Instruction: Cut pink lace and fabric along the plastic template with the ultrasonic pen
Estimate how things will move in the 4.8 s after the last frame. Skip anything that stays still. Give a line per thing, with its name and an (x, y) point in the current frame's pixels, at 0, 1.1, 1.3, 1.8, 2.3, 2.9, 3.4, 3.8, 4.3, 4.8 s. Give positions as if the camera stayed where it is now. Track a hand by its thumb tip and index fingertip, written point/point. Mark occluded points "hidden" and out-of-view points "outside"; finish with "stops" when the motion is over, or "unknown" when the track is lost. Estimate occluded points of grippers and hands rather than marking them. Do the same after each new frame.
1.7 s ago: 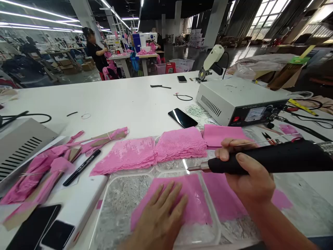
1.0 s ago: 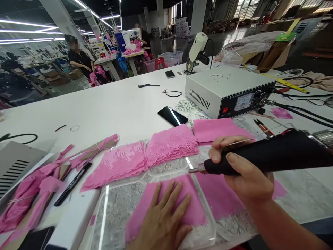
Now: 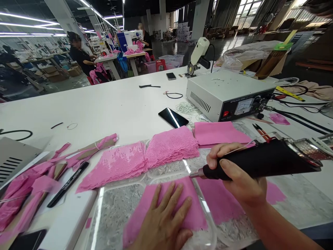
black ultrasonic cutting pen: (258, 161) (175, 188) (175, 187) (173, 185) (162, 202) (163, 202) (149, 219) (128, 248) outside (188, 196)
pink lace and fabric panel: (172, 206) (172, 216) (171, 217) (169, 217) (165, 223) (165, 225) (161, 228) (160, 235) (158, 237) (164, 223)
left hand: (190, 228)/(191, 200) (149, 235)/(150, 210) (149, 236)/(150, 210) (150, 240)/(147, 214) outside/(134, 244) outside/(133, 249) outside outside outside outside/(134, 246)
right hand: (220, 157)/(221, 158) (154, 180)/(153, 178) (155, 180)/(154, 178) (153, 179)/(154, 179) (146, 194)/(146, 191) (146, 195)/(147, 192) (134, 210)/(139, 204) (115, 235)/(121, 225) (105, 247)/(111, 238) (171, 185)/(168, 182)

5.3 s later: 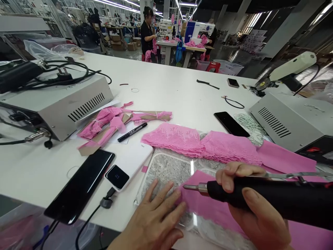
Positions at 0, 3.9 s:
black ultrasonic cutting pen: (271, 197) outside
pink lace and fabric panel: (219, 210) (212, 194)
left hand: (179, 224)/(186, 205) (216, 231)/(222, 225)
right hand: (245, 185)/(241, 179) outside

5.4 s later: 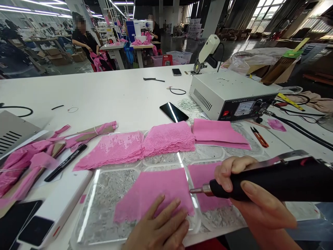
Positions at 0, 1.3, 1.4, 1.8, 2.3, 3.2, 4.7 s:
black ultrasonic cutting pen: (273, 182) (276, 150) (275, 150) (271, 151) (270, 151) (278, 156) (331, 156)
left hand: (186, 243)/(187, 224) (208, 204)/(206, 184) (208, 205)/(206, 184) (209, 205)/(205, 185) (211, 207)/(205, 187) (205, 213)/(205, 202) (200, 199)/(201, 184)
right hand: (244, 180)/(238, 174) (241, 147)/(239, 141) (241, 147)/(238, 141) (236, 148)/(234, 142) (237, 149)/(236, 146) (243, 158)/(241, 155) (286, 151)/(283, 146)

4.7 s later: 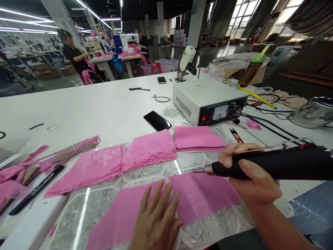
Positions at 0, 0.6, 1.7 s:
black ultrasonic cutting pen: (273, 164) (255, 162) (276, 158)
left hand: (178, 215)/(179, 197) (177, 212)/(181, 194) (174, 208)/(179, 192)
right hand: (241, 160)/(239, 155) (226, 160)/(225, 156) (242, 156)/(242, 154)

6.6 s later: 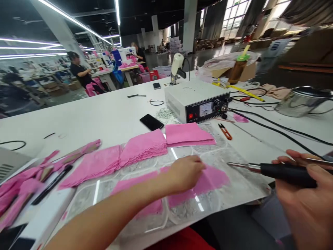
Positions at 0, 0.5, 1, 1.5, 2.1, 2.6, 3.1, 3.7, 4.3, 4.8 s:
black ultrasonic cutting pen: (294, 174) (269, 173) (243, 172) (243, 172) hidden hidden hidden hidden hidden hidden
pink lace and fabric panel: (136, 187) (136, 187) (136, 187) (136, 187) (129, 219) (130, 214) (89, 148) hidden hidden hidden
pink lace and fabric panel: (200, 182) (193, 184) (140, 194) (127, 199) (127, 204) (126, 205) (80, 147) (75, 172) stops
left hand: (200, 171)/(205, 173) (215, 168)/(216, 171) (115, 192)/(122, 194) (95, 212)/(101, 215) (90, 224)/(102, 225) (90, 227)/(97, 228) (58, 165)/(65, 167) (125, 163)/(126, 162) (128, 154)/(130, 150) (126, 156)/(125, 157)

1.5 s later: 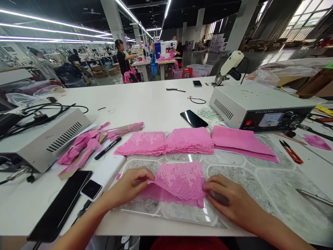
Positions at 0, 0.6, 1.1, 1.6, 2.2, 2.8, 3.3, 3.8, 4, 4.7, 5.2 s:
pink lace and fabric panel: (164, 197) (175, 199) (177, 194) (143, 124) hidden hidden hidden hidden hidden hidden hidden
pink lace and fabric panel: (180, 181) (178, 185) (179, 185) (143, 121) (133, 141) stops
left hand: (150, 180)/(153, 184) (142, 188)/(151, 193) (144, 191)/(148, 194) (121, 131)/(124, 135) (169, 147)/(170, 147) (175, 140)/(175, 137) (174, 141)/(172, 142) (175, 142)/(174, 139) (175, 141)/(174, 139) (172, 140)/(172, 144) (171, 144)/(172, 148)
right hand: (210, 191)/(202, 190) (212, 203)/(206, 207) (211, 196)/(211, 205) (165, 123)/(166, 128) (193, 141)/(189, 143) (189, 142)/(185, 143) (182, 144)/(178, 147) (181, 145)/(179, 148) (178, 145)/(177, 147) (174, 143)/(173, 138) (176, 138)/(175, 133)

